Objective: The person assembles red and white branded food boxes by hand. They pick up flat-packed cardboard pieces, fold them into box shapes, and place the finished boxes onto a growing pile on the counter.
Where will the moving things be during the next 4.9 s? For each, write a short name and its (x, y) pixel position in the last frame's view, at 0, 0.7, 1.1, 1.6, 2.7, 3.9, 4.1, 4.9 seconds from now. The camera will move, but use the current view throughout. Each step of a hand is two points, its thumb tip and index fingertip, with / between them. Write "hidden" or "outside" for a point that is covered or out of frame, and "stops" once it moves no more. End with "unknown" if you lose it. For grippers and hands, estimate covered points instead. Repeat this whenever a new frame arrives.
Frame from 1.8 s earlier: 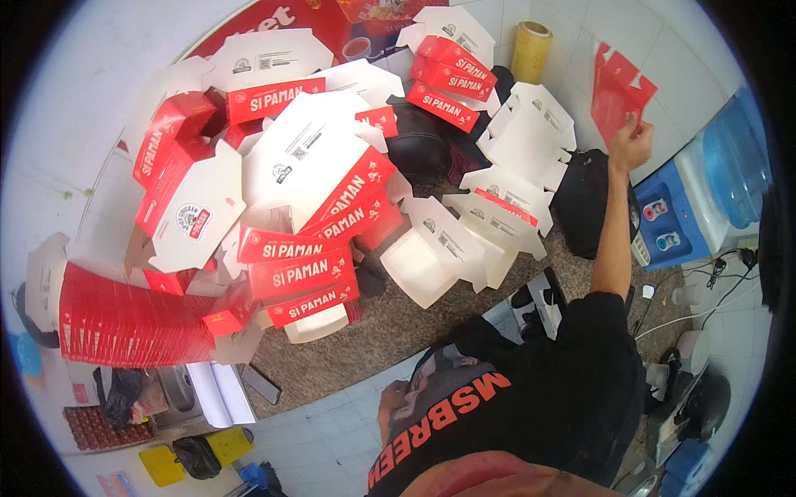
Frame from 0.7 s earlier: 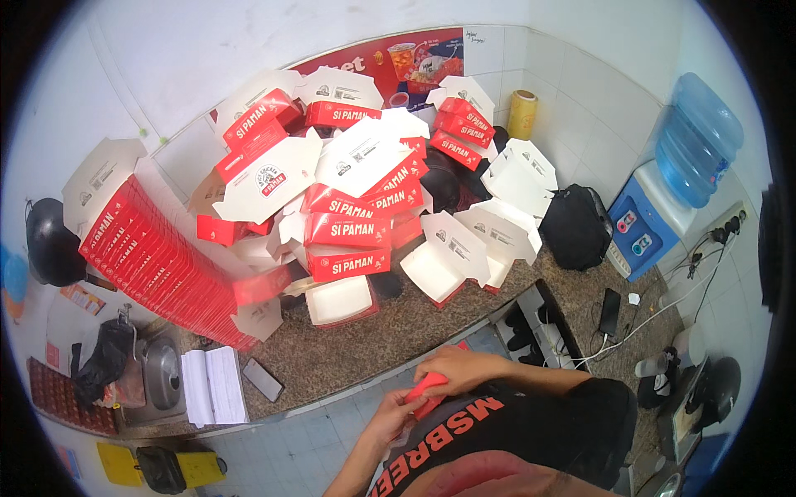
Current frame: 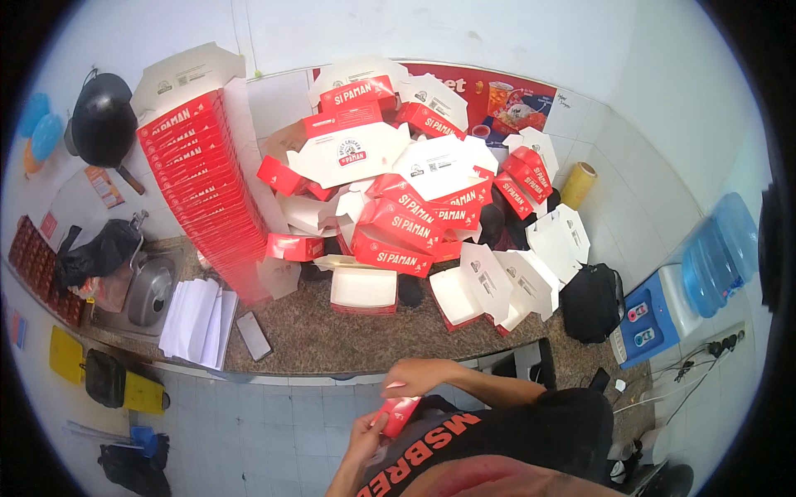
red and white cardboard food box: (398, 413) (337, 415) (271, 409) (279, 389) (324, 412) (328, 416) (327, 419) (342, 419)
left hand: (382, 412)/(391, 414) (310, 420)/(293, 419) (298, 433)/(280, 427) (312, 441)/(281, 437) (308, 439)/(293, 430) (330, 450)/(325, 442) (324, 450)/(319, 445) (357, 449)/(365, 437)
right hand: (386, 396)/(394, 394) (340, 390)/(345, 392) (319, 433)/(310, 432) (303, 408)/(294, 407) (327, 434)/(312, 425) (358, 425)/(350, 419) (356, 419)/(349, 415) (354, 390)/(345, 391)

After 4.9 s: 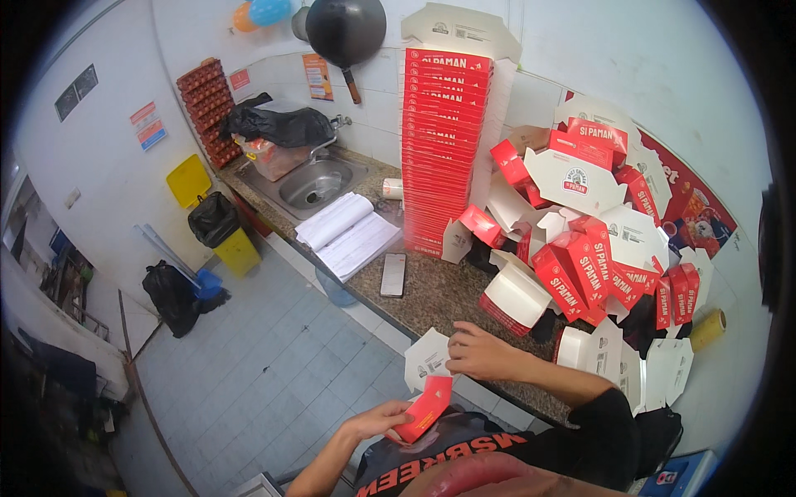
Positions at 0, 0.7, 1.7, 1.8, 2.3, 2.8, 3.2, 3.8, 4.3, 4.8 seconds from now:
red and white cardboard food box: (427, 388) (426, 387) (446, 401) (448, 402) (486, 360) (480, 368) (482, 383) (477, 380) (518, 284) (599, 91)
left hand: (413, 419)/(425, 415) (419, 421)/(430, 413) (452, 412)/(452, 420) (458, 409)/(457, 418) (475, 382)/(470, 380) (472, 402)/(481, 382) (464, 380)/(458, 349) (454, 374)/(451, 341) (489, 352)/(477, 315) (513, 389)/(522, 375)
right hand: (459, 372)/(453, 367) (445, 379)/(444, 373) (464, 393)/(464, 396) (468, 393)/(467, 396) (504, 373)/(503, 366) (463, 405)/(470, 404) (477, 372)/(474, 372) (482, 358)/(490, 360) (516, 331)/(514, 302) (629, 122)/(632, 106)

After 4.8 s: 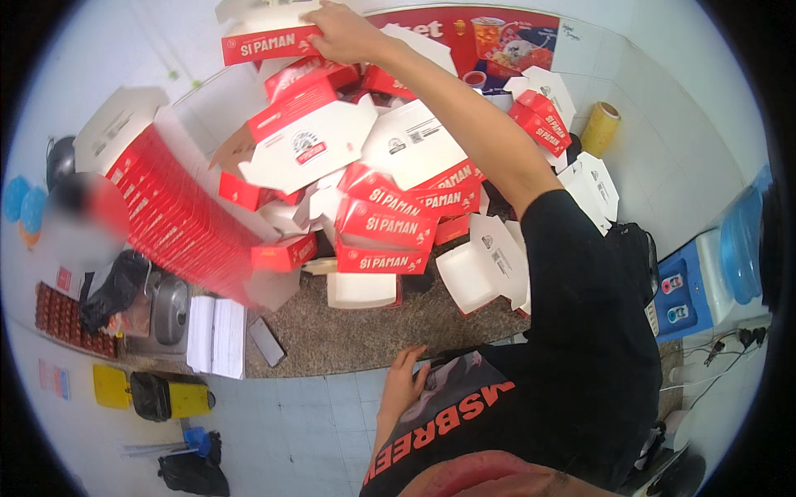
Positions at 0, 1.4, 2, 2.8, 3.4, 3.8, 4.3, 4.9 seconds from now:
red and white cardboard food box: (271, 35) (288, 50) stops
red and white cardboard food box: (591, 189) (580, 191) (574, 194) (451, 293) (374, 437) (402, 421) (404, 427) (302, 399)
left hand: (426, 366)/(423, 348) (453, 348)/(454, 334) (450, 354)/(449, 339) (406, 390)/(384, 362) (376, 433)/(386, 420) (396, 413)/(402, 414) (402, 416)/(404, 408) (346, 420)/(330, 408)
right hand: (314, 36)/(307, 16) (554, 219)/(559, 208) (587, 199)/(592, 200) (531, 344)/(539, 339) (398, 437)/(389, 428) (404, 404)/(411, 396) (394, 412)/(405, 406) (356, 436)/(352, 428)

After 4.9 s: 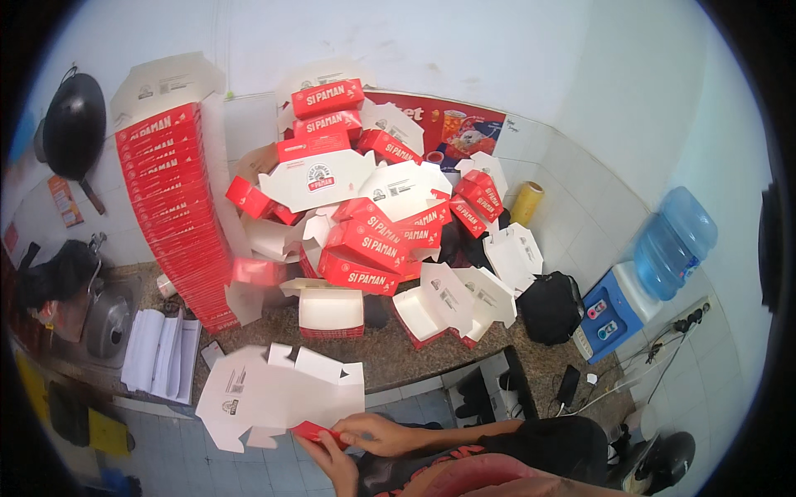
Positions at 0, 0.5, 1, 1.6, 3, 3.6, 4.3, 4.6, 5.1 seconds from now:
red and white cardboard food box: (284, 398) (345, 387) (358, 379) (321, 372) (345, 402) (348, 405) (354, 427) (363, 439) (345, 400)
left hand: (320, 432)/(299, 426) (337, 440)/(305, 426) (345, 414)/(302, 403) (288, 400)/(306, 399) (371, 430)/(373, 428) (356, 428)/(363, 428) (366, 425)/(375, 431) (368, 428)/(374, 436) (363, 421)/(360, 422)
right hand: (341, 438)/(333, 434) (348, 415)/(340, 401) (346, 405)/(338, 391) (420, 390)/(376, 367) (368, 418)/(361, 409) (372, 400)/(359, 388) (357, 408)/(352, 406) (360, 418)/(355, 417) (369, 399)/(362, 394)

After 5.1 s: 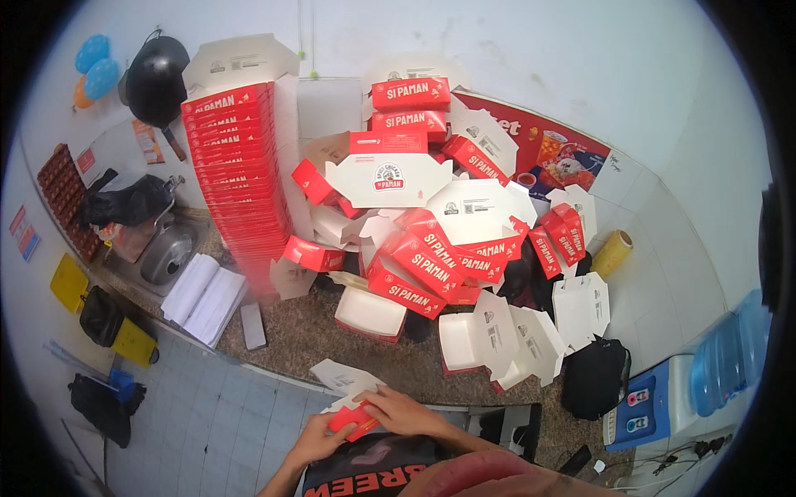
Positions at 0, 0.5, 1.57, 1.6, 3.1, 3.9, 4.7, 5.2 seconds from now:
red and white cardboard food box: (351, 400) (385, 413) (335, 333) (335, 314) (409, 68) stops
red and white cardboard food box: (581, 308) (581, 308) (581, 308) (581, 308) (583, 302) (595, 312) (477, 354) (378, 424)
left hand: (353, 427)/(352, 426) (364, 437)/(350, 411) (349, 416)/(315, 390) (352, 413)/(323, 386) (426, 401)/(430, 387) (425, 413)/(426, 398) (415, 416)/(422, 368) (369, 441)/(374, 447)
right hand: (366, 410)/(364, 402) (369, 440)/(377, 436) (352, 398)/(345, 369) (361, 383)/(355, 352) (551, 317)/(563, 305) (602, 305)/(603, 313) (540, 383)/(539, 374) (402, 417)/(397, 401)

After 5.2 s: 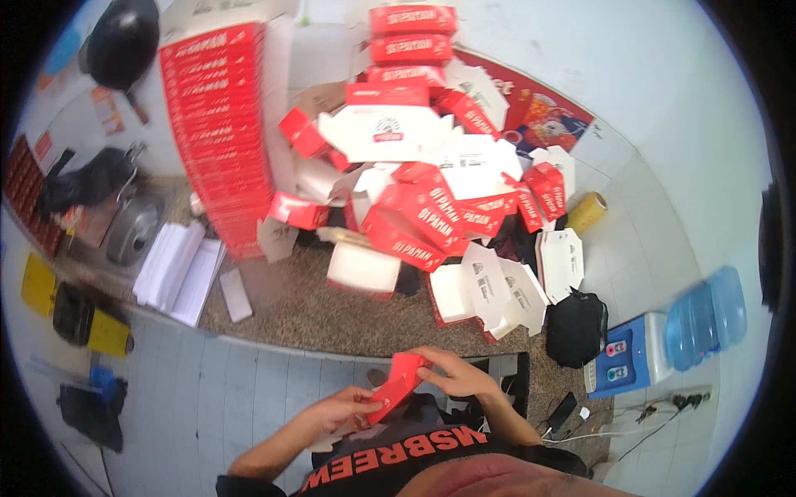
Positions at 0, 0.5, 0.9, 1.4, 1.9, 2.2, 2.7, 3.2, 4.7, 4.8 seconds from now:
red and white cardboard food box: (396, 386) (397, 391) (387, 396) (288, 354) (324, 345) (339, 342) (382, 342) (415, 325) (398, 359) (398, 358)
left hand: (382, 405)/(387, 410) (384, 390)/(393, 393) (377, 389)/(383, 391) (321, 382)/(301, 366) (309, 396)/(285, 377) (314, 402)/(285, 379) (362, 375)/(322, 338) (382, 331)/(362, 302) (406, 376)/(405, 369) (394, 378)/(395, 375)
right hand: (417, 376)/(408, 360) (401, 367)/(406, 369) (383, 379)/(391, 379) (337, 369)/(333, 369) (326, 372)/(315, 357) (328, 384)/(323, 368) (349, 369)/(346, 355) (446, 360)/(433, 335) (426, 358)/(419, 343) (427, 353)/(419, 338)

